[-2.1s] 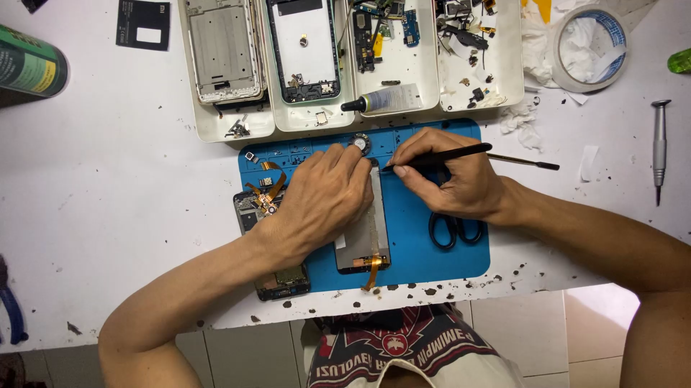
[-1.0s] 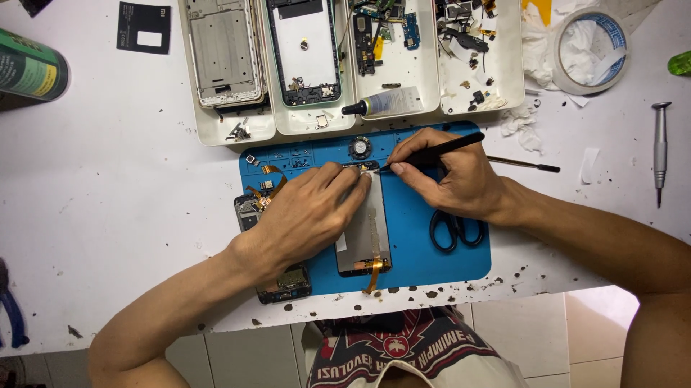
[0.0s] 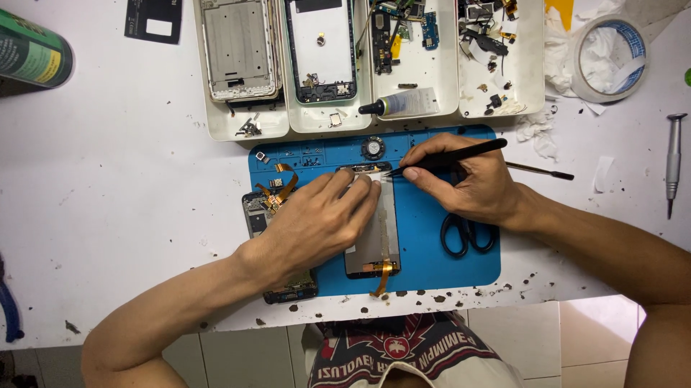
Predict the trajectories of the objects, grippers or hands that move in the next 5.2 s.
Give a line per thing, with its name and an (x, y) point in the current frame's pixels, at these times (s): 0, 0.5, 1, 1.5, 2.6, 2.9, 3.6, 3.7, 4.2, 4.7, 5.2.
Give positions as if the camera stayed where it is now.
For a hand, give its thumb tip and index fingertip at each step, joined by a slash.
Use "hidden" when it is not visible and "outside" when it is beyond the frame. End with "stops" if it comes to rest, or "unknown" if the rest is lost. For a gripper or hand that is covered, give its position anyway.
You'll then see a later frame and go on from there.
black tweezers: (447, 157) (446, 155) (442, 160) (441, 167) stops
left hand: (363, 204)/(369, 192) (373, 245)/(379, 218) (375, 242)/(382, 220) (377, 243)/(385, 219) (368, 238)/(380, 220) (359, 261)/(386, 209) (365, 230)/(397, 218) (355, 228)/(375, 211) (341, 278)/(350, 214) (347, 276)/(351, 213) (346, 280)/(349, 213)
right hand: (404, 167)/(409, 159) (405, 164)/(410, 157) (402, 167)/(406, 161) (401, 172)/(399, 166) (400, 175)/(398, 173) (399, 174)/(397, 174) (399, 177)/(395, 175) (400, 177)/(396, 175) (397, 173)/(395, 173) (400, 172)/(397, 170) (400, 178)/(400, 169)

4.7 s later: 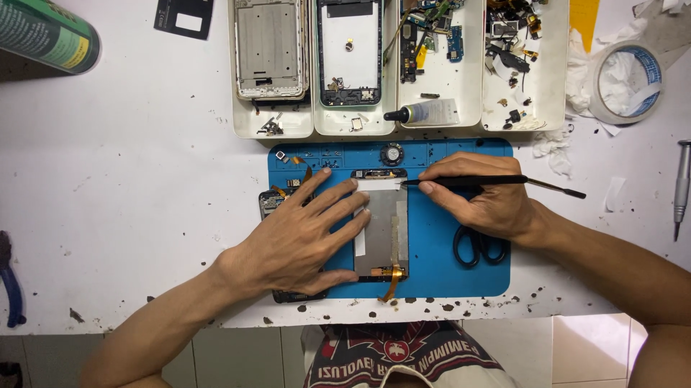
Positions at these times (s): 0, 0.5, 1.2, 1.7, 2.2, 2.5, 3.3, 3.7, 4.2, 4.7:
left hand: (362, 280)/(369, 217) (361, 284)/(367, 217) (361, 284)/(367, 216) (361, 284)/(367, 217) (361, 283)/(367, 216) (359, 282)/(369, 220) (359, 283)/(369, 221) (359, 283)/(369, 221) (359, 284)/(369, 222) (358, 282)/(382, 223)

